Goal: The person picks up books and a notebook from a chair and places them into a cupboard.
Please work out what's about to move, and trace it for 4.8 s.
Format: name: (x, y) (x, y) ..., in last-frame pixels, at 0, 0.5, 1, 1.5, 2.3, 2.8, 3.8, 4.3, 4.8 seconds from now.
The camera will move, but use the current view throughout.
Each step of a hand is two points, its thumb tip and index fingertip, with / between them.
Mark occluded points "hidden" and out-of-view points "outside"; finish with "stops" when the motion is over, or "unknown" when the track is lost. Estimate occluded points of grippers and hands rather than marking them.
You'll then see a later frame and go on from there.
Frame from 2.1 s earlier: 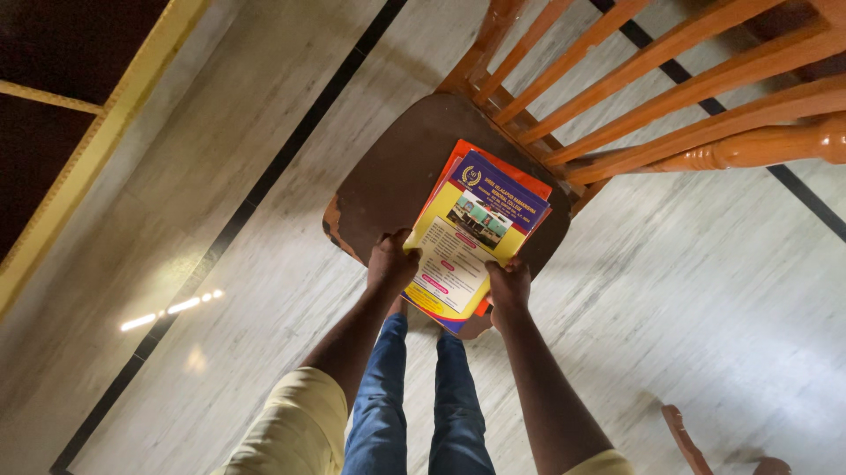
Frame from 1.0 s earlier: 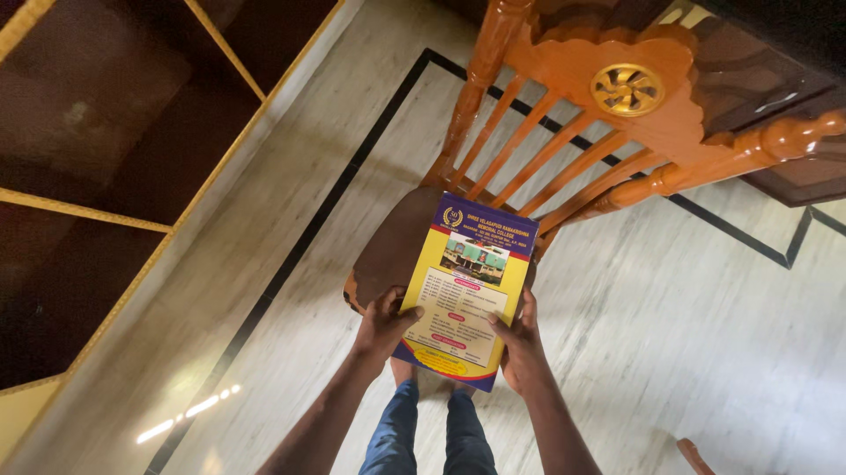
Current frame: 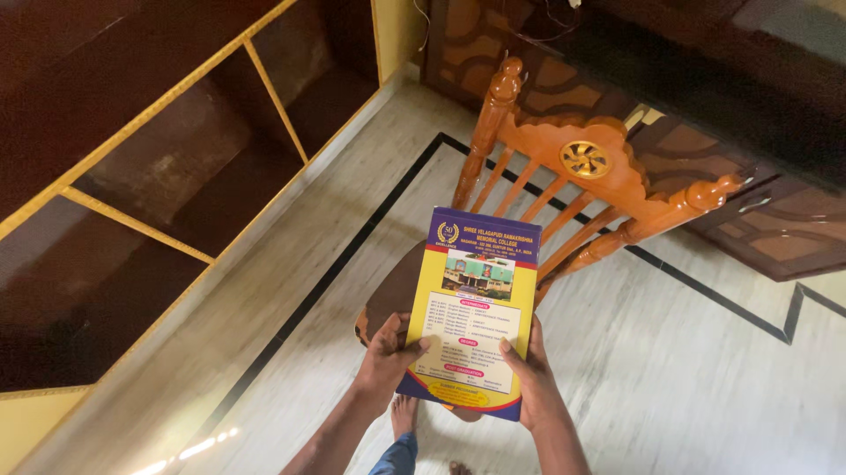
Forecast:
yellow and purple college notebook: (471, 311) (462, 315) (465, 337) (457, 345) (412, 394) outside outside outside outside
left hand: (429, 340)/(428, 325) (420, 348)/(417, 325) (421, 381)/(408, 345) (418, 403)/(397, 360) outside/(350, 425) outside outside outside outside
right hand: (499, 341)/(515, 305) (493, 343)/(504, 302) (503, 363)/(505, 314) (500, 368)/(497, 313) (464, 407)/(457, 341) outside/(422, 415) outside outside outside

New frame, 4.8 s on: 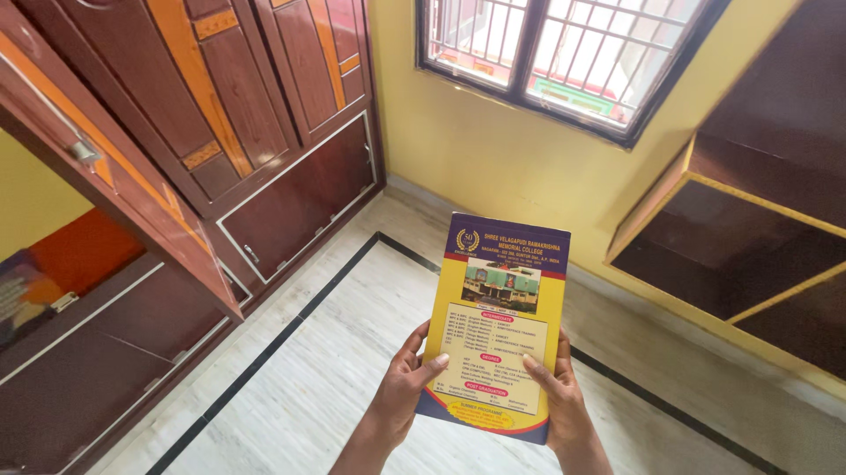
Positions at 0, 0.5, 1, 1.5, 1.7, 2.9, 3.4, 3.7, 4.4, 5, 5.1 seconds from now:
yellow and purple college notebook: (496, 326) (487, 308) (460, 306) (405, 317) (379, 325) (175, 396) (121, 382) (90, 349) (39, 298) outside outside
left hand: (447, 356)/(440, 323) (447, 347)/(432, 315) (425, 352)/(409, 321) (368, 372)/(352, 340) (339, 385)/(325, 352) outside/(101, 440) outside/(34, 426) outside/(0, 394) outside outside outside
right hand: (526, 361)/(540, 320) (521, 337)/(526, 297) (494, 329)/(494, 291) (443, 337)/(444, 294) (418, 346)/(422, 298) (257, 357)/(252, 341) (219, 331)/(207, 326) (193, 302)/(176, 300) (128, 258)/(112, 260) outside outside

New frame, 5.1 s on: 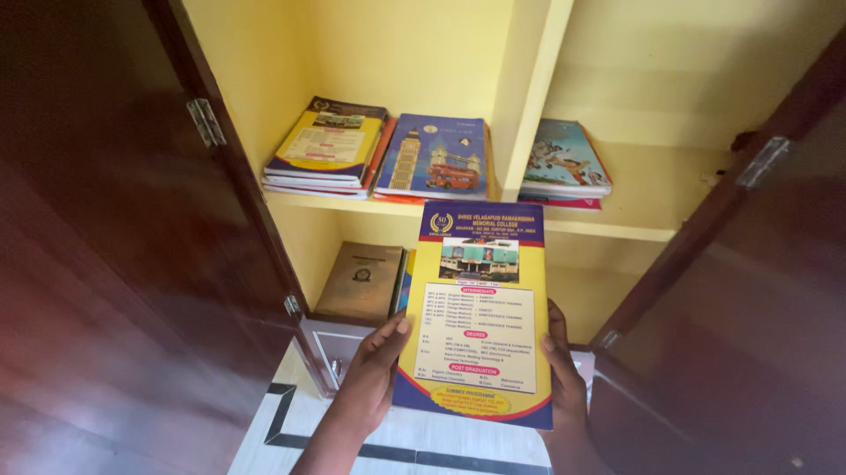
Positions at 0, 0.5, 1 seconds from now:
yellow and purple college notebook: (478, 310) (458, 213) (449, 177)
left hand: (404, 322)/(429, 309) (406, 231)/(397, 207) (472, 160)/(452, 137)
right hand: (549, 341)/(535, 304) (504, 237)/(513, 204) (466, 205)/(487, 168)

